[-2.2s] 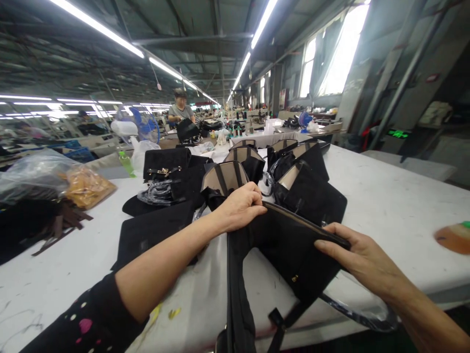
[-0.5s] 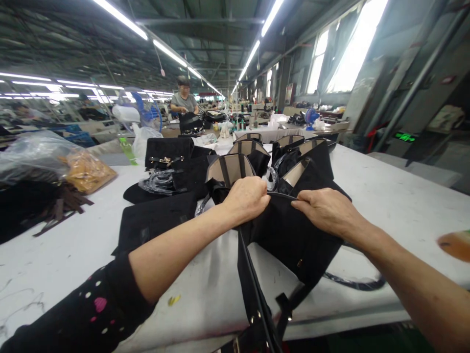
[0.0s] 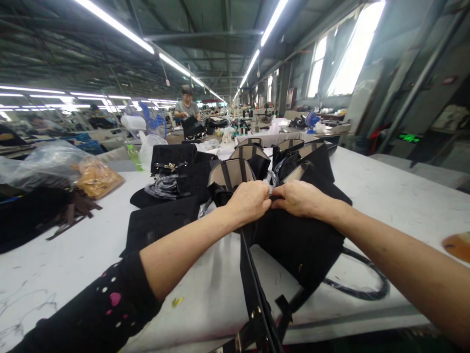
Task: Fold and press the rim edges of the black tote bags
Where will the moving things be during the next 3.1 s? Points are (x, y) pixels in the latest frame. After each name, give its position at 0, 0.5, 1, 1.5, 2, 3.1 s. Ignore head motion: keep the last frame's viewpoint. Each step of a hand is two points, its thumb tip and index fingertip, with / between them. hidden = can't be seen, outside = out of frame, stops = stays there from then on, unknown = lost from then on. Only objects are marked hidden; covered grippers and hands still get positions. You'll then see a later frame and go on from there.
left hand: (267, 200)/(265, 201) (252, 220)/(257, 213) (253, 218)/(256, 213) (252, 214)/(256, 208) (260, 209)/(259, 207) (267, 206)/(261, 209)
right hand: (275, 204)/(279, 205) (289, 213)/(303, 219) (276, 207)/(275, 211) (274, 204)/(268, 204) (270, 208)/(277, 209) (270, 206)/(272, 211)

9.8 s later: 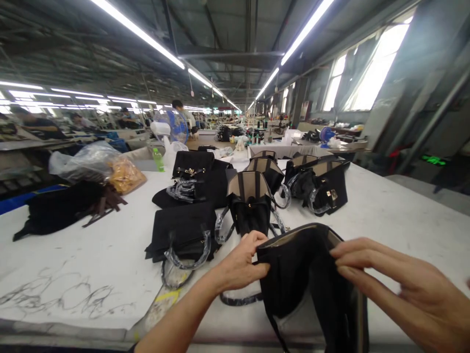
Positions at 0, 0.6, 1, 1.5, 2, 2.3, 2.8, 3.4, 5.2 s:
black tote bag with tan panel: (312, 275) (312, 292) (305, 292) (303, 290) (313, 274) (312, 276) (312, 275) (318, 278) (335, 277)
left hand: (264, 265)/(274, 259) (279, 256)/(282, 249) (279, 254)/(283, 250) (277, 247)/(277, 248) (276, 245)/(275, 251) (276, 245)/(275, 250) (276, 244)/(275, 249) (296, 241)/(286, 248) (289, 222)/(288, 224)
right hand: (348, 294)/(336, 277) (287, 249)/(289, 251) (283, 239)/(290, 252) (282, 240)/(288, 249) (311, 231)/(319, 240) (309, 228)/(314, 236) (310, 227)/(313, 234) (317, 232)/(322, 237) (407, 308)/(400, 267)

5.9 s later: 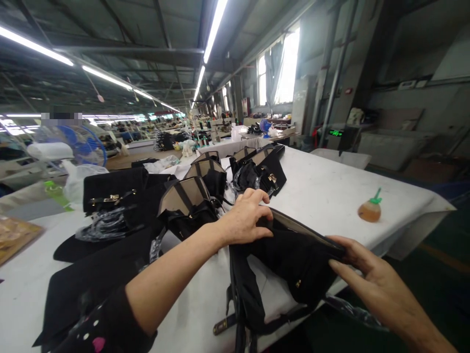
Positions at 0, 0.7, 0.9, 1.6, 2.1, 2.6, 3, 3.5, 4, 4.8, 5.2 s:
black tote bag with tan panel: (279, 260) (276, 246) (278, 247) (277, 239) (279, 238) (282, 253) (283, 255) (283, 254) stops
left hand: (273, 234)/(272, 221) (265, 207)/(262, 210) (267, 206)/(263, 209) (263, 201)/(260, 206) (264, 202)/(261, 205) (253, 233)/(253, 205) (258, 224)/(258, 215) (260, 221)/(258, 214) (257, 220)/(256, 216) (255, 213)/(250, 215) (252, 211)/(250, 214)
right hand: (332, 260)/(327, 240) (315, 223)/(317, 221) (314, 220)/(317, 221) (295, 206)/(299, 211) (275, 205)/(279, 208) (284, 215)/(297, 221) (283, 216)/(296, 223) (284, 216)/(297, 222) (284, 216)/(298, 222) (282, 213)/(286, 219) (270, 210)/(267, 208)

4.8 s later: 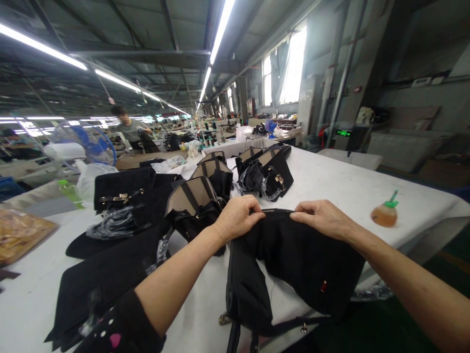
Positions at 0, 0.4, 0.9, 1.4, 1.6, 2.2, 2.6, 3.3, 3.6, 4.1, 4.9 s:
black tote bag with tan panel: (292, 257) (293, 255) (290, 256) (291, 256) (291, 255) (290, 255) (286, 255) (279, 248) (277, 248) (278, 250) (279, 259)
left hand: (263, 215)/(259, 217) (261, 213)/(259, 215) (261, 214)/(257, 215) (260, 213)/(256, 214) (260, 212)/(256, 214) (259, 212)/(256, 212) (244, 220)/(247, 213) (242, 216)/(246, 213) (243, 216)/(246, 213) (244, 217)/(244, 214) (244, 227)/(246, 226)
right hand: (293, 215)/(296, 222) (279, 212)/(276, 210) (275, 215)/(275, 213) (274, 219)/(278, 214) (272, 219)/(273, 213) (265, 210)/(271, 217) (268, 210)/(275, 216) (258, 208)/(254, 208) (255, 208)/(257, 211) (248, 213)/(249, 216) (253, 218)/(260, 224)

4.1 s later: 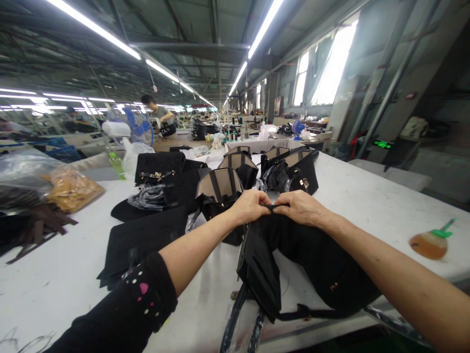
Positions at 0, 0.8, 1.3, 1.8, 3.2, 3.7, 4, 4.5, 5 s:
black tote bag with tan panel: (303, 251) (305, 260) (306, 262) (323, 275) (289, 255) (287, 254) (286, 251) (284, 251) (280, 255)
left hand: (271, 212)/(270, 209) (271, 222)/(273, 221) (275, 219)/(271, 224) (281, 206)/(279, 222) (276, 223)/(272, 224) (278, 221)/(276, 222) (269, 224)/(273, 222) (267, 227)/(270, 225) (262, 228)/(265, 226)
right hand: (275, 209)/(275, 212) (281, 215)/(287, 222) (281, 222)/(279, 223) (286, 223)/(292, 226) (286, 224)/(295, 229) (285, 222)/(295, 227) (284, 222)/(295, 226) (283, 221)/(293, 224) (271, 223)/(283, 226)

